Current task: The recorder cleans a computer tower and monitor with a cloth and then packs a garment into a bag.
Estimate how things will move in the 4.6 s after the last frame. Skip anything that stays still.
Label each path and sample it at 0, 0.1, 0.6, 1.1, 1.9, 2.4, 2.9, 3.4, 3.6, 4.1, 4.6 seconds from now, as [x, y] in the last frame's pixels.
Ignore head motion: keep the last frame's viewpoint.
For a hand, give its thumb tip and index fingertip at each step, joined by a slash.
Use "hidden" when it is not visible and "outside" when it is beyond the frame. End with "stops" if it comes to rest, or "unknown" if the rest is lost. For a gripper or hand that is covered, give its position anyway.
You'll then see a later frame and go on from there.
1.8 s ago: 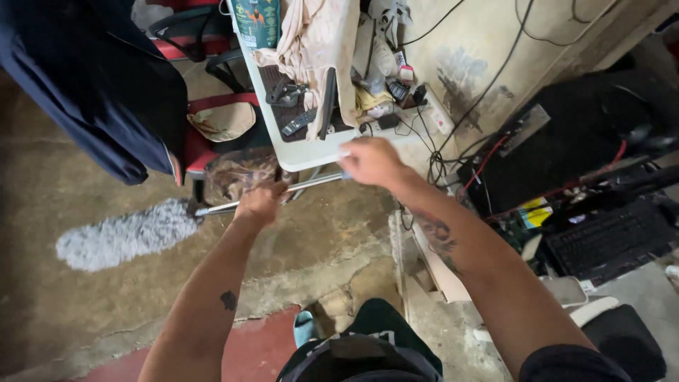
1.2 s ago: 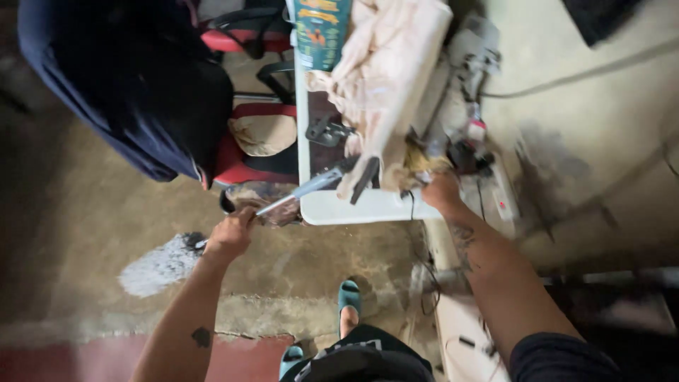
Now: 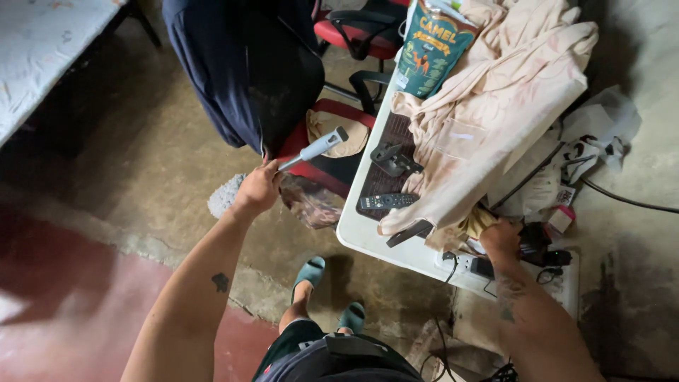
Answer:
gray fluffy duster with long handle: [236, 191] [237, 187] [240, 159] [249, 144] [298, 126] [305, 119] [276, 147] [261, 89] [272, 71] [325, 95] [340, 123]
yellow cloth: [477, 222] [480, 224] [475, 236] [477, 237] [501, 222] [550, 230] [570, 213] [572, 190] [582, 171] [603, 71] [477, 83]
left hand: [281, 175]/[281, 167] [283, 172]/[284, 163] [283, 151]/[285, 146] [288, 142]/[290, 134] [301, 134]/[304, 129] [308, 127]/[308, 122] [301, 112]/[301, 109] [269, 65]/[267, 61] [267, 62]/[262, 59] [284, 100]/[279, 98] [285, 136]/[293, 135]
right hand: [492, 228]/[497, 226] [496, 227]/[499, 226] [488, 246]/[490, 248] [495, 233]/[500, 242] [552, 221]/[553, 227] [623, 220]/[630, 223] [658, 225]/[671, 222] [666, 206]/outside outside outside [549, 75]/[554, 77]

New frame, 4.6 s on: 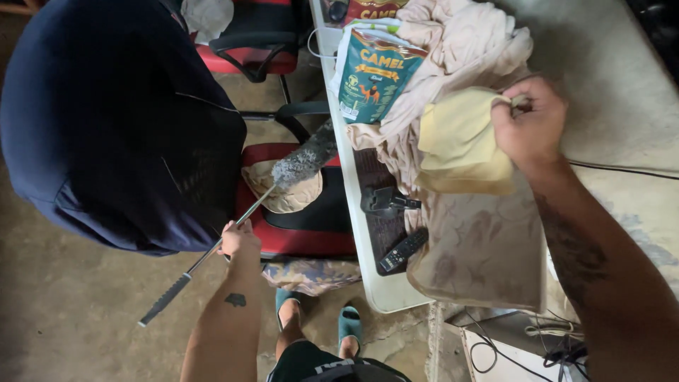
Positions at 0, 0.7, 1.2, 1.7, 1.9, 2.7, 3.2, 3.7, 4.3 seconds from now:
gray fluffy duster with long handle: [276, 185] [271, 207] [269, 221] [263, 213] stops
yellow cloth: [465, 143] [391, 166] [369, 163] [391, 177] [384, 178] [361, 162] [366, 278] outside outside
left hand: [219, 226]/[228, 219] [221, 245]/[227, 241] [224, 229]/[227, 230] [285, 179]/[289, 181] [312, 173]/[313, 163] [330, 147]/[340, 141] [365, 268]/[351, 247] outside outside
right hand: [502, 97]/[508, 99] [405, 128]/[409, 126] [381, 125]/[386, 124] [401, 139]/[404, 137] [393, 149]/[393, 143] [388, 171]/[403, 131] [417, 244]/[427, 208] [410, 360]/[424, 344] outside

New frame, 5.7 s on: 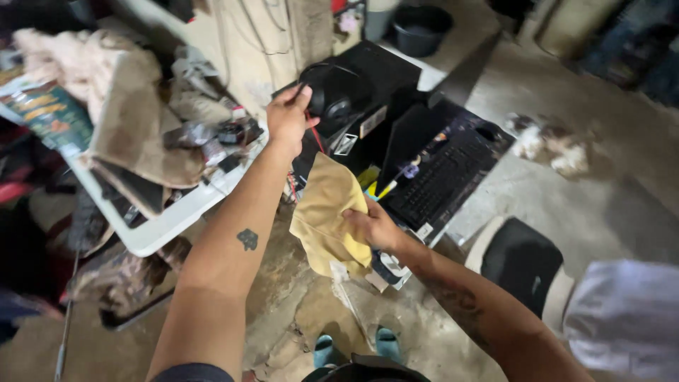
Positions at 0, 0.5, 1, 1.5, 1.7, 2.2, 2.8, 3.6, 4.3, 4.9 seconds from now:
yellow cloth: [331, 218] [297, 221] [250, 208] [255, 207] [256, 213] [267, 214] [228, 189] [243, 202] [247, 186] [248, 220]
black headset with red cable: [334, 93] [243, 135] [204, 186] [208, 192] [201, 196] [190, 201] [180, 229] [199, 195] [212, 207] [174, 214]
left hand: [310, 91]/[309, 88] [194, 148]/[193, 153] [227, 214]/[224, 200] [232, 204]/[224, 205] [226, 206]/[219, 203] [192, 204]/[187, 205] [213, 197]/[213, 175] [222, 195]/[237, 187] [231, 218]/[239, 222] [154, 211]/[166, 207]
right hand: [346, 215]/[337, 203] [322, 198]/[304, 200] [244, 180]/[247, 172] [243, 180]/[251, 173] [246, 184]/[252, 175] [258, 196]/[261, 181] [235, 220]/[229, 206] [246, 218]/[239, 202] [237, 170]/[241, 155] [251, 179]/[237, 181]

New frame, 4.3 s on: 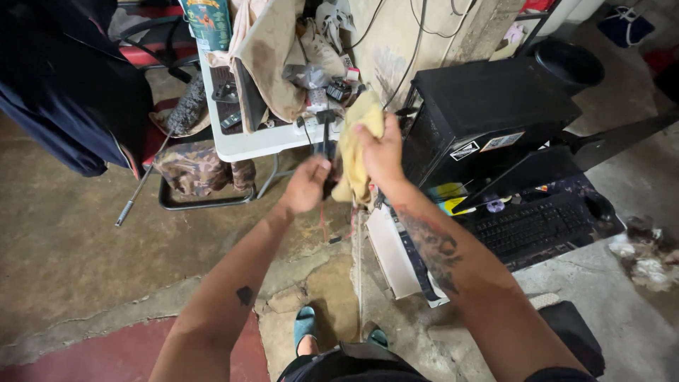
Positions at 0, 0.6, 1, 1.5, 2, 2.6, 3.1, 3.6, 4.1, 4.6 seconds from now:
yellow cloth: [358, 143] [341, 174] [337, 139] [338, 121] [339, 118] [516, 52] [541, 69] [415, 85] [573, 70] [422, 76]
black headset with red cable: [327, 146] [312, 138] [303, 144] [324, 142] [315, 135] [314, 112] [326, 124] [345, 112] [339, 112] [364, 93]
left hand: [329, 165]/[332, 171] [286, 126]/[293, 128] [277, 129]/[281, 122] [333, 153]/[333, 132] [339, 172]/[345, 143] [333, 135]/[331, 126] [344, 139]/[340, 136] [365, 128]/[361, 120] [359, 132]/[354, 122] [383, 118]/[380, 106]
right hand: [358, 124]/[367, 113] [363, 139]/[349, 135] [351, 128]/[352, 119] [351, 111]/[350, 104] [350, 102]/[349, 95] [529, 30]/[550, 0] [510, 78]/[511, 66] [430, 83]/[423, 80] [568, 65]/[559, 55] [433, 68]/[421, 70]

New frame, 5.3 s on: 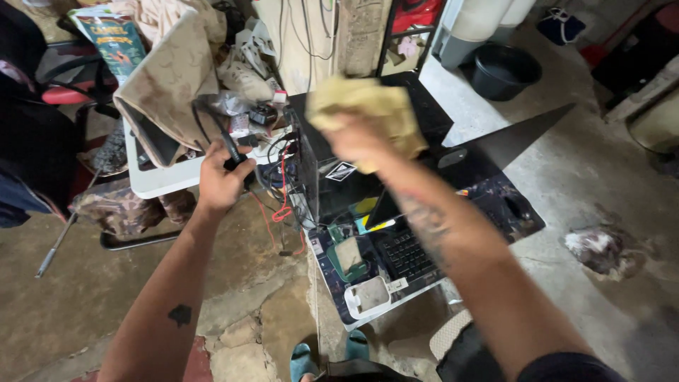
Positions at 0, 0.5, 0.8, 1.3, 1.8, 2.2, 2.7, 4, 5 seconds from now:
yellow cloth: [366, 117] [382, 69] [415, 103] [294, 109] [387, 112] [379, 112] [391, 106] [421, 112] [433, 99]
black headset with red cable: [226, 143] [213, 172] [215, 176] [216, 172] [212, 179] [211, 182] [214, 181] [240, 128] [338, 96]
left hand: [253, 165]/[249, 152] [237, 187]/[231, 182] [238, 192]/[232, 184] [239, 190]/[236, 187] [235, 195]/[227, 191] [235, 196]/[230, 191] [236, 197]/[231, 191] [264, 164]/[261, 150] [338, 128]/[347, 110]
right hand: [326, 133]/[331, 128] [402, 43]/[399, 37] [378, 116]/[377, 101] [334, 88]/[326, 87] [406, 88]/[419, 75] [341, 119]/[363, 94] [363, 108]/[371, 89] [405, 116]/[414, 119] [427, 90]/[424, 107]

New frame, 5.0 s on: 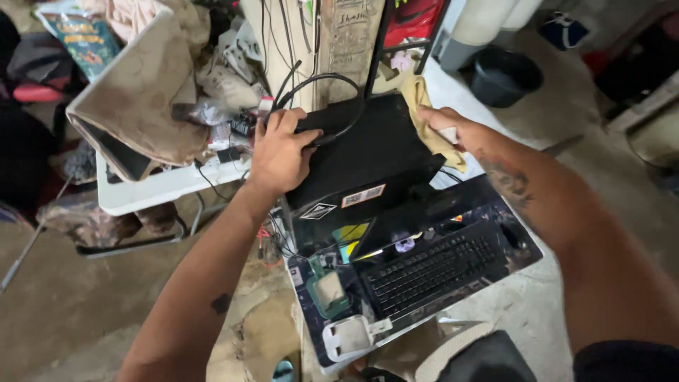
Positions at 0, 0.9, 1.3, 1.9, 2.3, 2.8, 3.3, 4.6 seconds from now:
yellow cloth: [426, 117] [428, 112] [493, 103] [350, 184] [332, 171] [327, 205] [307, 238] [304, 200]
black headset with red cable: [316, 111] [321, 107] [298, 120] stops
left hand: [309, 154]/[320, 134] [322, 158]/[326, 104] [313, 176]/[304, 128] [260, 196]/[268, 179] [283, 233]/[291, 211] [277, 240]/[278, 213] [275, 242]/[277, 217] [244, 224]/[257, 200]
right hand: [419, 107]/[416, 125] [427, 101]/[422, 115] [535, 59]/[523, 63] [343, 205]/[343, 186] [299, 206]/[333, 186] [292, 216]/[321, 201] [316, 208]/[334, 195] [284, 226]/[276, 207]

